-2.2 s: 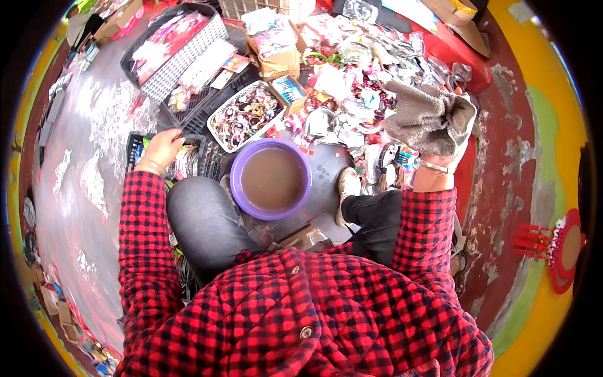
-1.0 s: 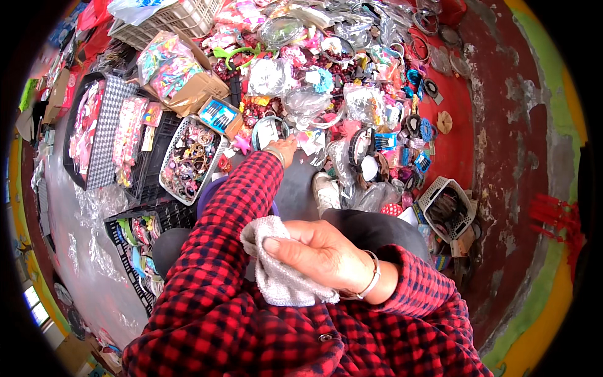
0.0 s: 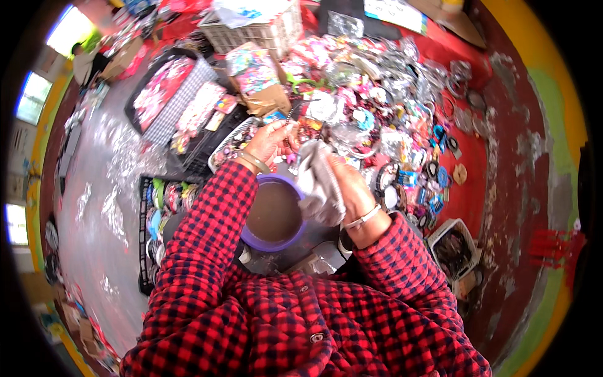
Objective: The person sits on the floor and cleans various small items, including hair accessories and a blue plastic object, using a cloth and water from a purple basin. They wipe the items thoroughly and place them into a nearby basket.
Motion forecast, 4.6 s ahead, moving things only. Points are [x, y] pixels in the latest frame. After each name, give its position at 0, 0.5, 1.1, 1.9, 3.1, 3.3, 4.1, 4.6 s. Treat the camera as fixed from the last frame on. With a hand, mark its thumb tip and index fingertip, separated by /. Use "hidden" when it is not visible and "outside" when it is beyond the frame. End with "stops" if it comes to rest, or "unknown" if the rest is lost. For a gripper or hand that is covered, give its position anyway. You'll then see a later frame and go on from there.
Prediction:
grey cleaning cloth: [318, 184] [306, 145] [257, 198] [271, 198] [301, 156] [286, 160] [252, 197] [250, 200]
thin black studded headband: [294, 132] [237, 180] [234, 200] [246, 202] [186, 126] [192, 150] [224, 193] [235, 181]
left hand: [289, 128]/[295, 129] [231, 189]/[241, 181] [228, 192]/[235, 185] [242, 188]/[247, 195] [167, 148]/[177, 155] [180, 145]/[190, 149] [196, 144]/[209, 149] [211, 150]/[220, 153]
right hand: [329, 150]/[305, 155] [326, 123]/[308, 113] [251, 186]/[247, 184] [258, 189]/[254, 186] [301, 136]/[292, 132] [287, 135]/[279, 132] [253, 201]/[247, 192] [237, 196]/[245, 193]

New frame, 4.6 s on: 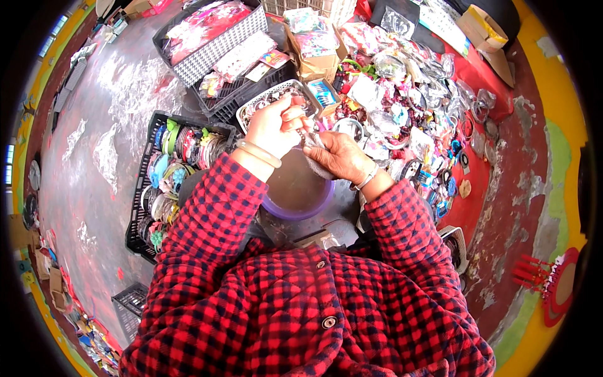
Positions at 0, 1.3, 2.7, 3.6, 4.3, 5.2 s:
grey cleaning cloth: [318, 158] [368, 135] [334, 131] [356, 135] [325, 156] [351, 145]
thin black studded headband: [307, 135] [307, 70] [326, 131] [328, 137] [318, 146] [309, 158]
left hand: [288, 94]/[301, 101] [286, 92]/[302, 88] [328, 134]/[335, 132] [313, 146]/[317, 144] [316, 156]/[323, 156] [296, 162]/[295, 162]
right hand: [307, 151]/[310, 150] [368, 116]/[366, 109] [344, 129]/[335, 108] [370, 113]/[363, 104] [329, 127]/[330, 138] [368, 119]/[359, 116]

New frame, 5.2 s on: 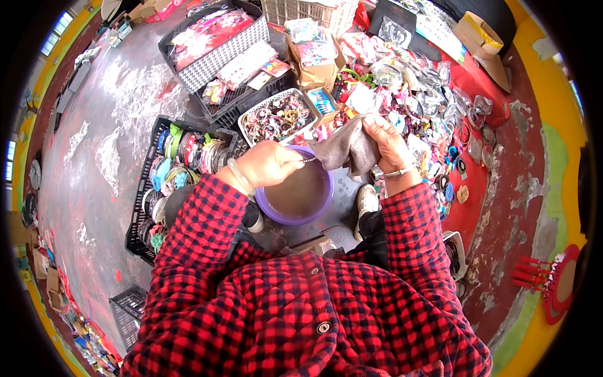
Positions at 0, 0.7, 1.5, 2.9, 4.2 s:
grey cleaning cloth: [349, 148] [333, 168] [333, 168] [328, 176] [319, 157]
thin black studded headband: [309, 161] [317, 191] [326, 194] [314, 186] [315, 148]
left hand: [297, 165]/[295, 165] [303, 189]/[301, 194] [303, 187]/[304, 194] [302, 177]/[304, 177] [311, 143]/[314, 144]
right hand: [365, 123]/[356, 120] [337, 133]/[337, 139] [335, 137]/[333, 141] [326, 177]/[329, 175] [321, 149]/[327, 141]

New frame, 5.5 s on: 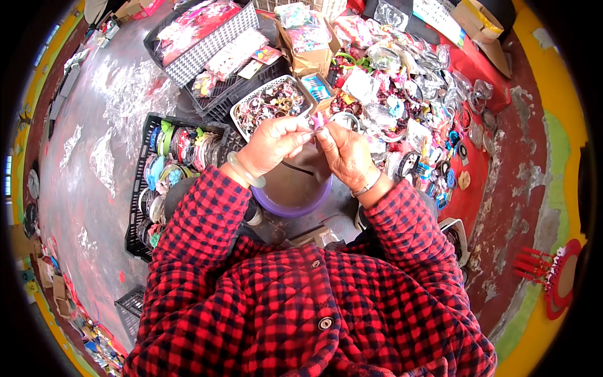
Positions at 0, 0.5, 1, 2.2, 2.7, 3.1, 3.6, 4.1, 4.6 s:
grey cleaning cloth: [323, 156] [320, 163] [329, 137] [336, 147] [334, 165] [340, 155] [338, 173] [324, 156] [348, 155]
thin black studded headband: [303, 160] [304, 168] [332, 151] [337, 129] [325, 139] [335, 121] [326, 137] [334, 130] [342, 122]
left hand: [308, 135]/[313, 138] [316, 141]/[323, 142] [312, 136]/[322, 141] [311, 139]/[317, 143] [312, 144]/[319, 148] [304, 134]/[310, 141] [312, 143]/[319, 146] [316, 147]/[325, 147] [300, 138]/[310, 137]
right hand: [322, 130]/[321, 138] [326, 122]/[327, 132] [339, 115]/[335, 125] [362, 102]/[349, 110] [333, 124]/[340, 134] [359, 105]/[351, 116] [334, 119]/[340, 129] [322, 130]/[331, 134] [367, 101]/[355, 122]

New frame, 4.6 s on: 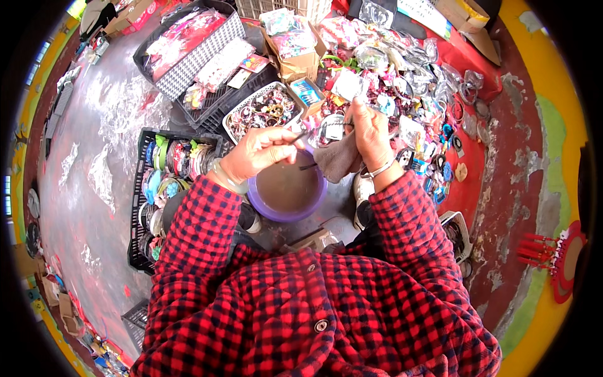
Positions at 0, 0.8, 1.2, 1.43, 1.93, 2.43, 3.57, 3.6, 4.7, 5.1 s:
grey cleaning cloth: [338, 157] [338, 159] [336, 134] [356, 147] [349, 150] [344, 151] hidden hidden [341, 138] [328, 152]
thin black studded headband: [330, 125] [320, 122] [244, 110] [132, 111] [159, 195] hidden hidden hidden hidden hidden
left hand: [289, 144]/[299, 142] [290, 132]/[297, 144] [219, 103]/[235, 122] [118, 129]/[137, 124] [164, 203]/[168, 204] [182, 190]/[182, 192] [291, 120]/[289, 125] [291, 123]/[288, 127] [300, 111]/[303, 111] [318, 126]/[328, 120]
right hand: [352, 102]/[343, 124] [342, 108]/[340, 133] [366, 95]/[356, 119] [374, 91]/[367, 113] [363, 93]/[363, 114] [359, 95]/[358, 115] [350, 145]/[352, 144] [348, 145]/[350, 143] [344, 104]/[347, 90] [328, 118]/[331, 110]

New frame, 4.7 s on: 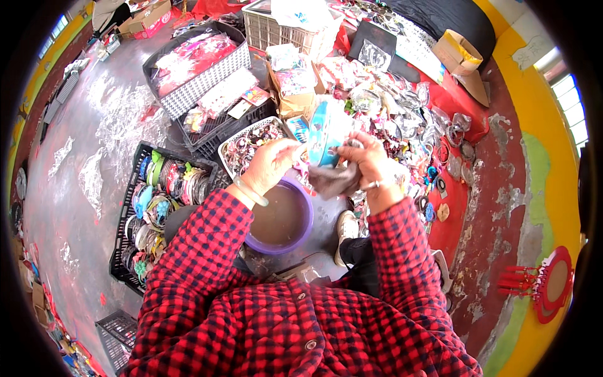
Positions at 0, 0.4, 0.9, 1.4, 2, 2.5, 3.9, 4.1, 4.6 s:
grey cleaning cloth: [334, 180] [320, 193] [335, 189] [338, 188] [344, 184] [335, 191] [351, 147] [355, 158] [311, 167]
wide blue headband: [322, 134] [318, 139] [318, 137] [314, 134] [323, 138] [302, 151] [292, 147] [294, 143] [296, 137]
left hand: [299, 152]/[301, 152] [314, 168]/[323, 163] [308, 171]/[314, 168] [304, 169]/[307, 166] [306, 172]/[309, 170] [271, 129]/[289, 128] [291, 143]/[298, 132] [293, 147]/[301, 135] [299, 149]/[309, 130]
right hand: [339, 149]/[343, 136] [324, 161]/[327, 154] [338, 151]/[341, 145] [343, 149]/[344, 148] [349, 145]/[348, 136] [329, 156]/[322, 156] [371, 128]/[369, 119] [375, 126]/[369, 116] [309, 156]/[323, 129]

